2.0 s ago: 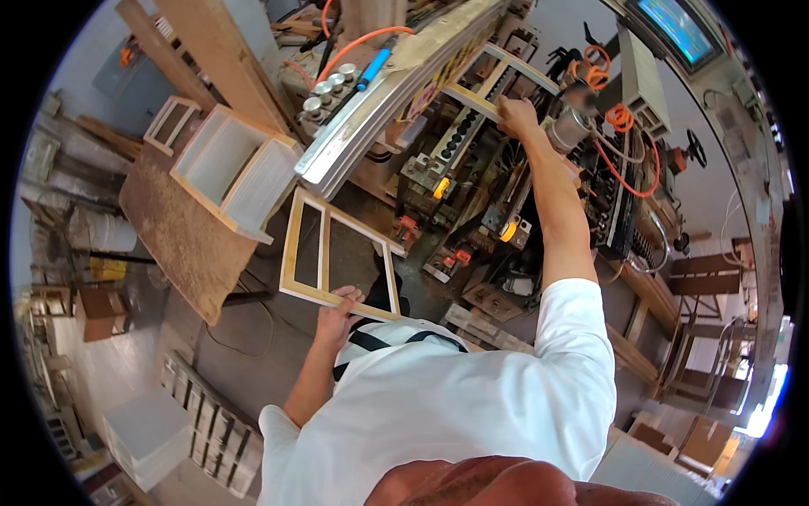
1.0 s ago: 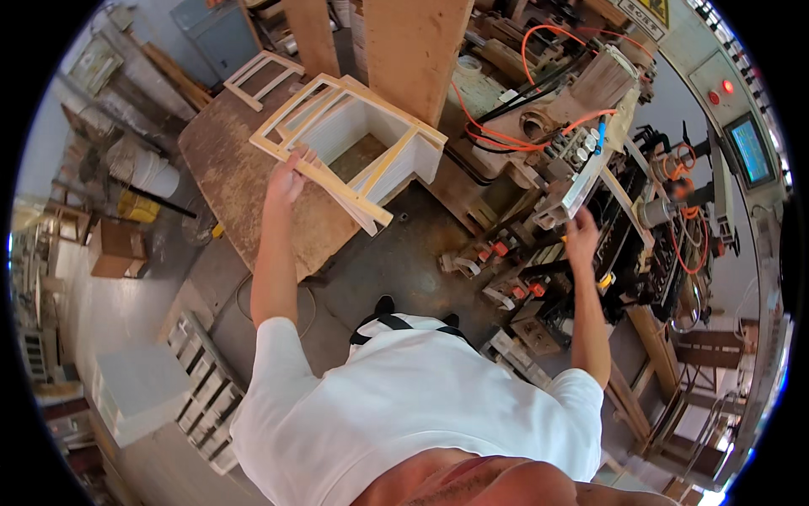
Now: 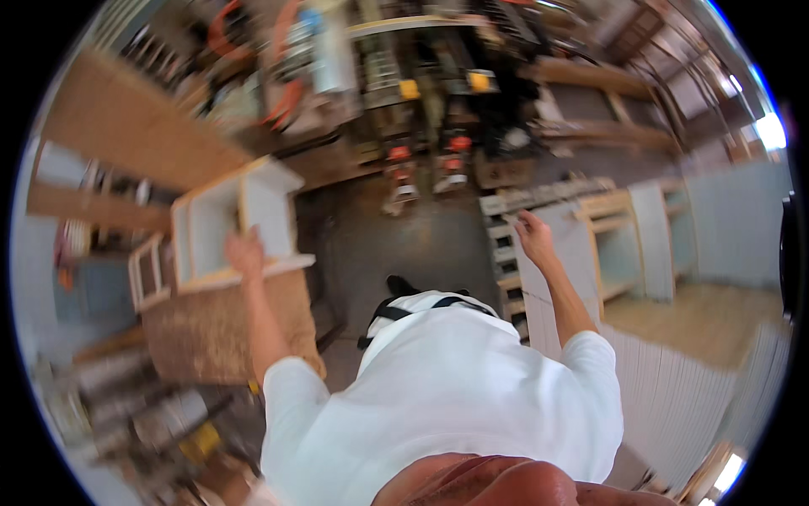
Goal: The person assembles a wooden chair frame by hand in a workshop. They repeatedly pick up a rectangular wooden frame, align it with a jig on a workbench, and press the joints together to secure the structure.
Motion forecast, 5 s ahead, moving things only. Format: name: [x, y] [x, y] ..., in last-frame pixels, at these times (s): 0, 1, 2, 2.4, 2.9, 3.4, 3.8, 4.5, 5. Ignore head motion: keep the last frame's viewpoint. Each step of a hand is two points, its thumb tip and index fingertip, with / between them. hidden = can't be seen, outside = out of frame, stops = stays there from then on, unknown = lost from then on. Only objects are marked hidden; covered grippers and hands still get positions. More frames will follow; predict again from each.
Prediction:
rectangular wooden frame with crossbar: [415, 13] [415, 13] [415, 13] [415, 13] [415, 13] hidden hidden [420, 29] [432, 126]
rectangular wooden frame with crossbar: hidden [739, 347] [433, 60] [426, 49] [426, 45] outside outside [386, 0] [382, 6]
left hand: [255, 228]/[238, 236] [565, 258]/[563, 242] [391, 92]/[404, 88] [376, 90]/[385, 85] [372, 90]/[380, 84] [380, 60]/[391, 60] [381, 32]/[396, 42] [408, 81]/[417, 80] [434, 201]/[442, 195]
right hand: [517, 226]/[520, 214] [723, 396]/[735, 390] [461, 110]/[459, 94] [447, 99]/[443, 83] [446, 96]/[440, 80] [416, 28]/[416, 27] [405, 23]/[401, 21] [405, 26]/[397, 22] [400, 25]/[390, 22]

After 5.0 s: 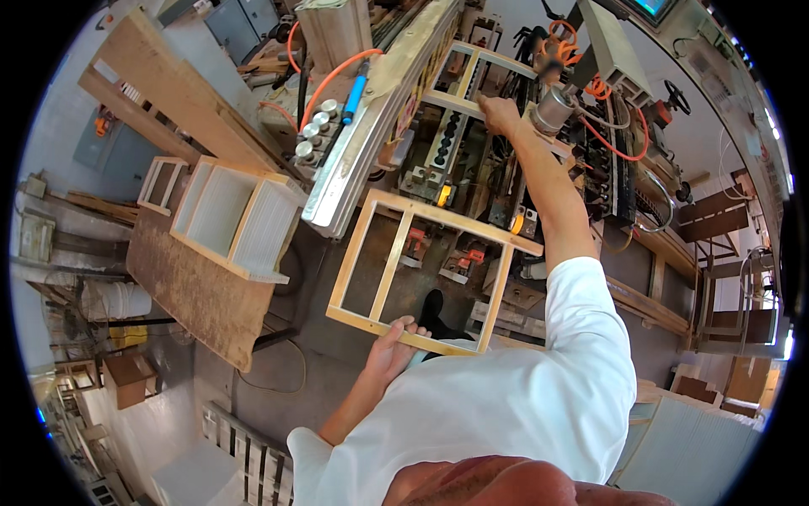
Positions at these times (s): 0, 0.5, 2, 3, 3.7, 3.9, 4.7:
rectangular wooden frame with crossbar: [427, 272] [376, 324] [222, 244] [229, 220] stops
rectangular wooden frame with crossbar: [487, 86] [486, 89] [505, 95] stops
rectangular wooden frame with crossbar: hidden hidden hidden hidden outside outside [569, 373]
left hand: [398, 323]/[410, 320] [368, 319]/[370, 320] [189, 280]/[195, 272] [248, 235]/[234, 226] [470, 401]/[477, 387] [480, 406]/[486, 392] [521, 348]/[544, 351]
right hand: [492, 116]/[485, 106] [482, 113]/[474, 106] [436, 156]/[443, 141] [482, 367]/[494, 357] outside outside [543, 399]/[550, 383]

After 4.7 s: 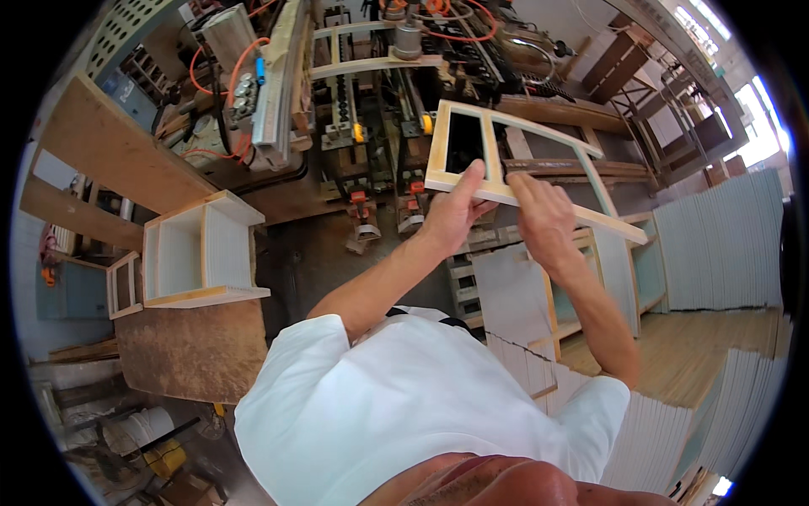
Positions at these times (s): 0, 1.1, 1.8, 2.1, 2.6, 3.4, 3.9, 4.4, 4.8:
rectangular wooden frame with crossbar: [367, 48] [367, 48] [367, 48] hidden hidden [358, 72] [359, 69] [355, 59] [356, 68]
rectangular wooden frame with crossbar: [525, 164] [375, 102] [363, 78] [359, 46] stops
left hand: [471, 168]/[495, 170] [325, 140]/[333, 137] [320, 115]/[330, 113] [344, 110]/[353, 110] [332, 79]/[354, 79] [373, 87]/[369, 86] [368, 88]/[364, 84] [362, 81]/[363, 77] [360, 85]/[360, 83]
right hand: [524, 201]/[514, 178] [406, 145]/[400, 129] [396, 107]/[391, 97] [382, 68]/[380, 66] [370, 65]/[364, 62] [372, 68]/[364, 64] [365, 72]/[359, 68] [362, 83]/[359, 68] [364, 75]/[362, 70]

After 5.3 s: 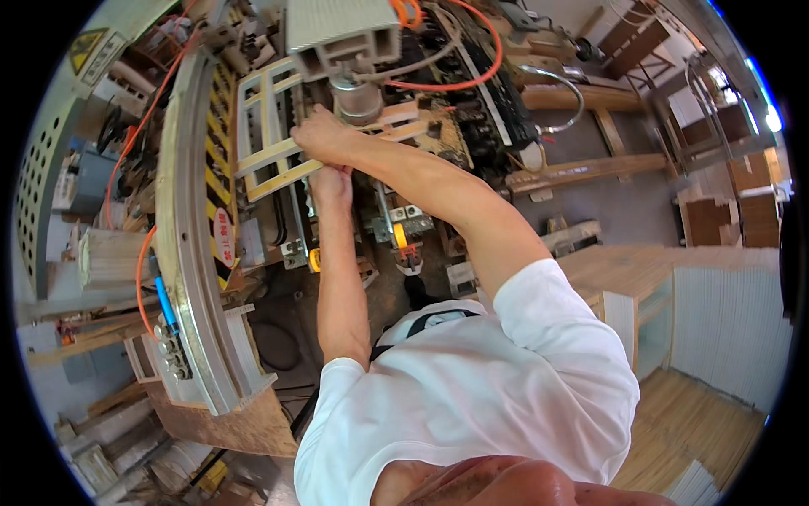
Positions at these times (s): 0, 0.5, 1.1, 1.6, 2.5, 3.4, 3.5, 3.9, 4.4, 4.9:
rectangular wooden frame with crossbar: [316, 129] [309, 126] [306, 158] [305, 154] [311, 156] [306, 155] [303, 167] [323, 282] [349, 369] [356, 399]
left hand: [331, 147]/[333, 139] [354, 140]/[353, 133] [354, 183]/[354, 175] [355, 171]/[354, 162] [350, 184]/[346, 174] [339, 180]/[342, 171] [345, 201]/[347, 192] [375, 329]/[370, 321] [372, 402]/[370, 394] [363, 405]/[364, 403]
right hand: [314, 143]/[313, 142] [333, 133]/[324, 129] [330, 137]/[320, 129] [333, 130]/[324, 123] [325, 137]/[318, 133] [326, 132]/[319, 127] [326, 134]/[318, 130] [329, 136]/[319, 131] [316, 131]/[309, 128] [320, 129]/[309, 123]

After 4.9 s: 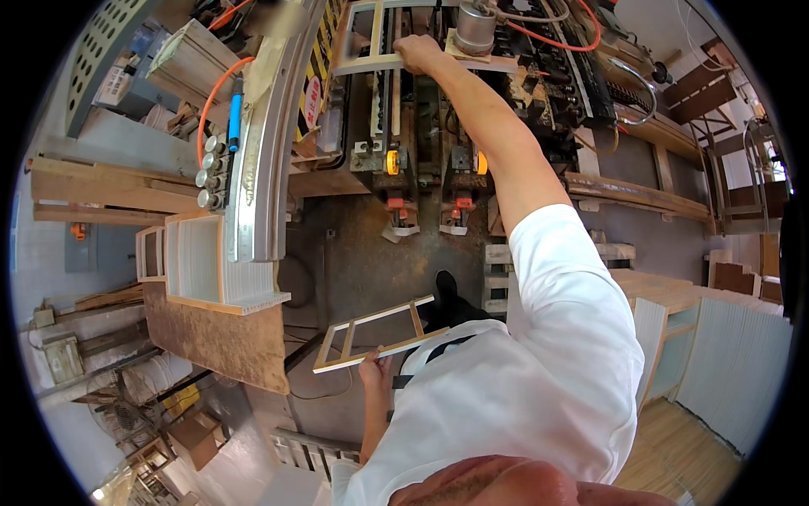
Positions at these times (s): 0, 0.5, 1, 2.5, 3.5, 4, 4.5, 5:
rectangular wooden frame with crossbar: [377, 334] [387, 295] [372, 295] [206, 269] [214, 256] [216, 266] stops
left hand: [375, 352]/[377, 350] [379, 313]/[381, 310] [383, 309]/[380, 307] [208, 288]/[204, 290] [228, 270]/[220, 267] [323, 306]/[315, 298] [392, 358]/[394, 359] [398, 355]/[401, 353]
right hand: [411, 58]/[401, 52] [403, 65]/[395, 60] [409, 59]/[401, 56] [488, 318]/[493, 311] [472, 331]/[478, 323] [572, 214]/[575, 204] [643, 76]/[645, 69] [623, 59]/[619, 55]

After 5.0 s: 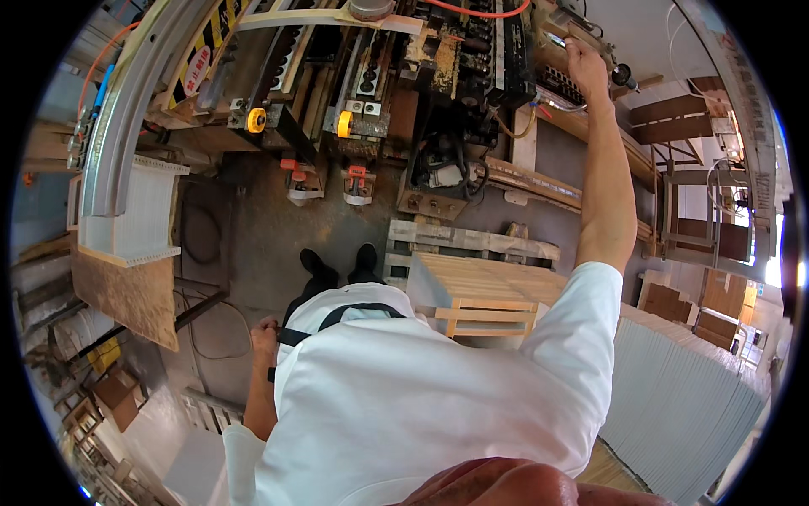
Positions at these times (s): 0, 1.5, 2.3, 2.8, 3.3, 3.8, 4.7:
left hand: [273, 322]/[277, 320] [274, 301]/[279, 302] [274, 301]/[278, 299] [269, 305]/[275, 303] [263, 295]/[268, 295] [264, 303]/[270, 301] [246, 259]/[250, 260]
right hand: [569, 41]/[569, 38] [546, 54]/[547, 52] [545, 64]/[547, 58] [553, 46]/[558, 43] [545, 40]/[549, 38] [562, 57]/[575, 45] [571, 88]/[592, 76]

